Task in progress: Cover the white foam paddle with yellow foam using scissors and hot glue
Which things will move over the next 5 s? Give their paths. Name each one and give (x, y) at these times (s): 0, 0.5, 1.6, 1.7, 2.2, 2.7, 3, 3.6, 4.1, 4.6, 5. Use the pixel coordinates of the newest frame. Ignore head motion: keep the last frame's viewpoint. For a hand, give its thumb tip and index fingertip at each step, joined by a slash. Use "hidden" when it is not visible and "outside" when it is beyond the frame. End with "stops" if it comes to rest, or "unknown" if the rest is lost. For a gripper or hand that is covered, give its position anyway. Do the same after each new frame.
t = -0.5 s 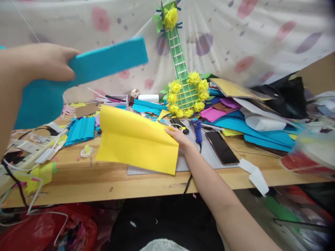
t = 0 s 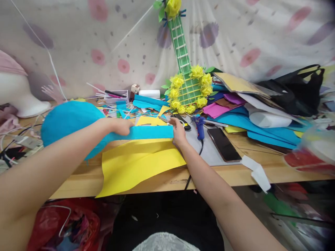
blue and yellow guitar-shaped paddle: (92, 128) (87, 163) (85, 151) (85, 148) (78, 131) (84, 130) (88, 133) (95, 136) (103, 134) (106, 135) (109, 135)
large yellow foam sheet: (139, 162) (134, 156) stops
scissors with yellow foam scraps: (154, 121) (154, 121) (154, 121) (154, 121) (154, 121) (154, 123) (151, 123) (146, 111) (134, 108) (143, 109) (143, 109)
right hand: (172, 124)/(169, 119) (154, 149)/(149, 134) (163, 126)/(161, 122) (164, 126)/(164, 120) (164, 123)/(164, 117) (159, 120)/(157, 115) (152, 125)/(157, 112) (146, 107)/(147, 103) (140, 111)/(141, 102) (175, 122)/(175, 119) (173, 123)/(174, 119)

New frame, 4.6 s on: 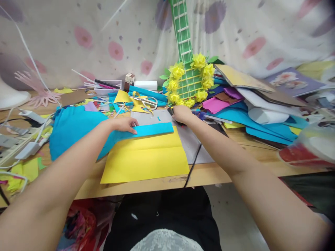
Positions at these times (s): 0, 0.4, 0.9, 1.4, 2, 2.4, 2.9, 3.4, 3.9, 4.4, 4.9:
blue and yellow guitar-shaped paddle: (97, 131) (101, 132) (108, 136) (108, 132) (114, 133) stops
large yellow foam sheet: (146, 155) (146, 155) (146, 155) (154, 154) stops
black marker pen: (172, 112) (168, 113) (176, 125) (173, 126) (181, 128) (182, 128) (184, 128) stops
left hand: (136, 133)/(138, 126) (141, 132)/(143, 126) (156, 136)/(153, 127) (161, 148)/(165, 140) (155, 139)/(156, 134) (152, 136)/(150, 126) stops
right hand: (173, 116)/(173, 113) (171, 117)/(172, 114) (170, 129)/(168, 121) (168, 129)/(168, 122) (178, 136)/(175, 124) (179, 136)/(176, 125) (181, 135)/(178, 125) (186, 131)/(180, 124) stops

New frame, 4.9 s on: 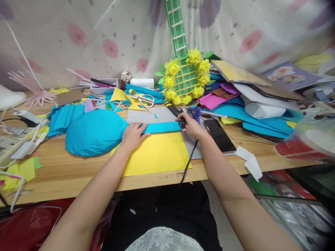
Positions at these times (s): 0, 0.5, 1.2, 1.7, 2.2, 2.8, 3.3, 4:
blue and yellow guitar-shaped paddle: (111, 132) (110, 131) (115, 128) (121, 124) (126, 120) (129, 119) (126, 120) (115, 126)
black marker pen: (182, 123) (182, 123) (185, 118) (184, 121) (188, 129) (185, 132) (184, 133) (157, 120)
right hand: (184, 129)/(178, 120) (184, 130)/(178, 121) (184, 126)/(182, 116) (181, 127)/(180, 117) (185, 132)/(183, 127) (185, 137)/(180, 129) (185, 138)/(179, 130) (155, 131)/(152, 121)

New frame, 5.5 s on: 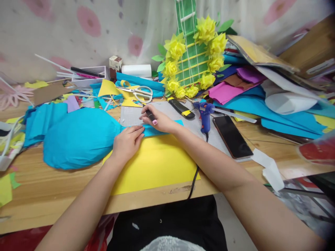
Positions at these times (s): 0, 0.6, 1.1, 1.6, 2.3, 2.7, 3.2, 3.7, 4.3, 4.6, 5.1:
blue and yellow guitar-shaped paddle: (100, 135) (97, 136) (98, 137) (100, 141) (102, 141) (100, 147) (100, 154) (94, 155) (96, 155) stops
black marker pen: hidden (145, 120) (146, 121) (144, 122) (145, 121) (143, 123) (169, 130) (188, 131) (193, 134) stops
left hand: (143, 134)/(145, 129) (127, 126)/(131, 123) (122, 136)/(128, 129) (127, 133)/(122, 123) (124, 135)/(121, 125) (123, 139)/(118, 128) (124, 140)/(120, 133) (122, 156)/(126, 138) (124, 156)/(127, 139) (124, 155)/(128, 139) (126, 151)/(129, 141)

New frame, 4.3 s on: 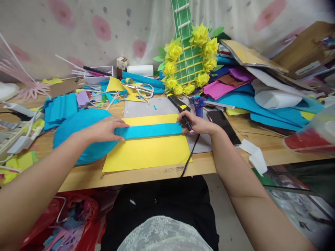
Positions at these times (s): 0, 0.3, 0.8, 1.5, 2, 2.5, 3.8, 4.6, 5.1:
left hand: (126, 140)/(129, 127) (127, 139)/(130, 128) (128, 135)/(131, 129) (129, 135)/(132, 129) (129, 135)/(132, 130) (127, 142)/(130, 128) (126, 141)/(130, 130) (123, 135)/(114, 119) (122, 135)/(115, 120)

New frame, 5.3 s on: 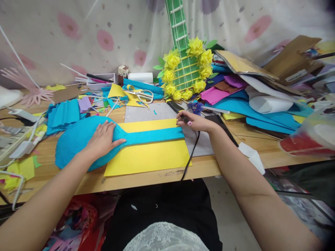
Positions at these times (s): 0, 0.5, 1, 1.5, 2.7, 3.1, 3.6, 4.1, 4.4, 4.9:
black marker pen: (186, 119) (137, 112) (128, 116) (127, 117) (134, 124) (137, 122) (141, 119) (161, 117) (171, 116) (180, 113)
right hand: (178, 123)/(178, 119) (131, 108)/(132, 115) (121, 113)/(122, 122) (120, 115)/(121, 123) (127, 125)/(128, 127) (131, 123)/(135, 129) (137, 119)/(144, 124) (157, 119)/(162, 122) (167, 119)/(169, 121) (177, 120)/(181, 121)

